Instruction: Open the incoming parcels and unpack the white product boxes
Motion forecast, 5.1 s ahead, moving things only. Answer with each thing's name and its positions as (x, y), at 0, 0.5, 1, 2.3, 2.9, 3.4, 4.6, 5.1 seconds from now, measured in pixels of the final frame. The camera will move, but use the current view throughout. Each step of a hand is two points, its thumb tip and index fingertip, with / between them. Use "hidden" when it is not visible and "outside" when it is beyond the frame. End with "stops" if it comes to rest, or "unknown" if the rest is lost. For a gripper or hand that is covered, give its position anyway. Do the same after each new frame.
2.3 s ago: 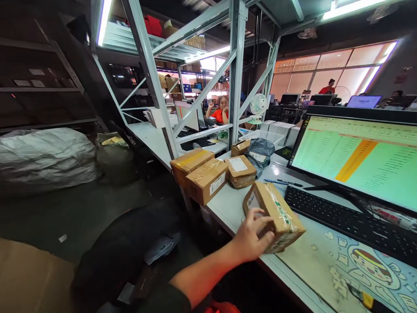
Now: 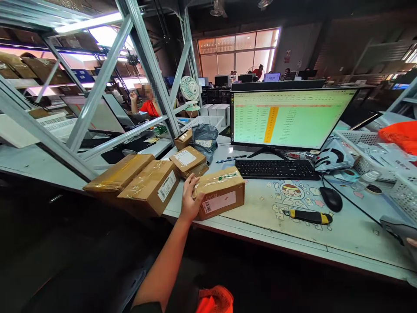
cardboard parcel with green-printed tape: (220, 192) (220, 193) (224, 192) (214, 198) (218, 197) (221, 194) (200, 193) (218, 199)
yellow and black utility knife: (309, 217) (309, 217) (309, 217) (296, 214) (258, 216) (257, 212) (307, 213) (275, 223)
left hand: (203, 192)/(200, 180) (199, 185)/(202, 183) (198, 187)/(203, 185) (241, 209)/(238, 192) (235, 209)/(233, 193) (235, 211)/(233, 192) (186, 206)/(184, 196) (189, 180)/(197, 176)

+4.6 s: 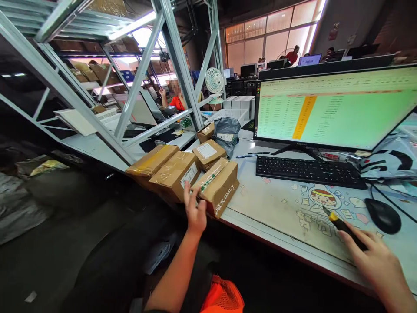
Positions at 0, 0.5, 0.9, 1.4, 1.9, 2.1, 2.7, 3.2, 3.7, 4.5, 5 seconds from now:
cardboard parcel with green-printed tape: (218, 186) (236, 194) (238, 193) (233, 192) (243, 194) (267, 204) (275, 206) (277, 201) (267, 203) (259, 206) (262, 199)
yellow and black utility knife: (343, 227) (300, 233) (271, 227) (306, 195) (334, 232) (290, 230) (277, 215) (328, 201) (400, 202) (359, 235) (359, 235)
left hand: (204, 197)/(202, 187) (208, 172)/(216, 169) (243, 220)/(241, 198) (242, 215)/(240, 200) (227, 185)/(223, 171) (250, 211)/(240, 186) (265, 221)/(250, 189) (269, 217)/(257, 194) (252, 209)/(244, 186) (266, 187)/(276, 177) (267, 167)/(270, 168)
right hand: (341, 233)/(341, 222) (300, 237)/(295, 221) (271, 231)/(268, 215) (308, 206)/(309, 194) (333, 239)/(330, 222) (300, 237)/(294, 217) (283, 221)/(282, 206) (331, 204)/(330, 196) (381, 207)/(386, 203) (281, 209)/(280, 195) (284, 210)/(286, 199)

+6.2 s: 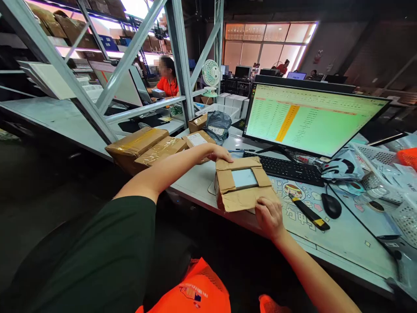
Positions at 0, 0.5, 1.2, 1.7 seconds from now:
left hand: (234, 166)/(230, 169) (236, 187)/(236, 182) (209, 172)/(214, 172) (203, 172)/(205, 172)
right hand: (258, 207)/(254, 208) (252, 181)/(261, 173) (273, 182)/(266, 174) (276, 192)/(266, 185)

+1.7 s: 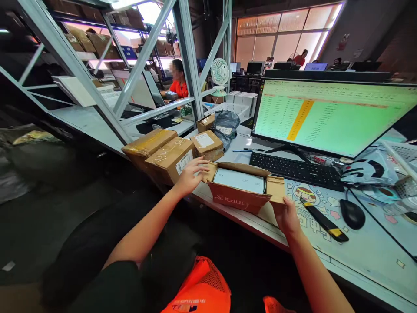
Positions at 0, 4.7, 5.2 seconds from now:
white product box: (239, 181) (256, 189) (275, 210)
left hand: (206, 172)/(208, 172) (247, 215)/(236, 196) (251, 207)/(266, 211)

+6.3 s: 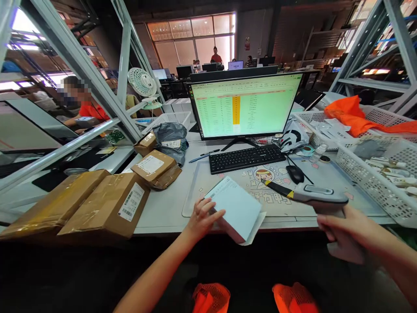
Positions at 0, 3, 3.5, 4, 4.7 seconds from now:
grey handheld barcode scanner: (326, 207) hidden (313, 205) (344, 196) (344, 196)
cardboard parcel with clear tape and label: (106, 207) (163, 208) (187, 197) (182, 202) (203, 199)
left hand: (211, 213)/(221, 213) (162, 191)/(145, 171) (187, 186)/(175, 165) (156, 202)/(155, 190) (170, 188)/(177, 183)

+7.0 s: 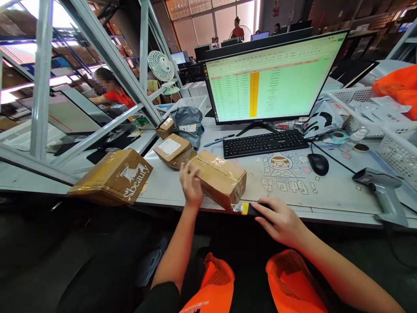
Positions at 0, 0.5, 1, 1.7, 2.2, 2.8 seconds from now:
yellow and black utility knife: (251, 209) (261, 177) (261, 184) (335, 169) hidden hidden
cardboard parcel with clear tape and label: (217, 179) (215, 178) (231, 184) (252, 184) stops
left hand: (198, 180)/(200, 170) (232, 198)/(225, 187) (214, 191)/(203, 177) (239, 206)/(234, 196) (241, 177)/(249, 155) (235, 154)/(238, 156)
right hand: (260, 215)/(253, 203) (264, 182)/(257, 174) (269, 188)/(263, 175) (329, 171)/(333, 170) (283, 168)/(283, 160) (288, 194)/(290, 187)

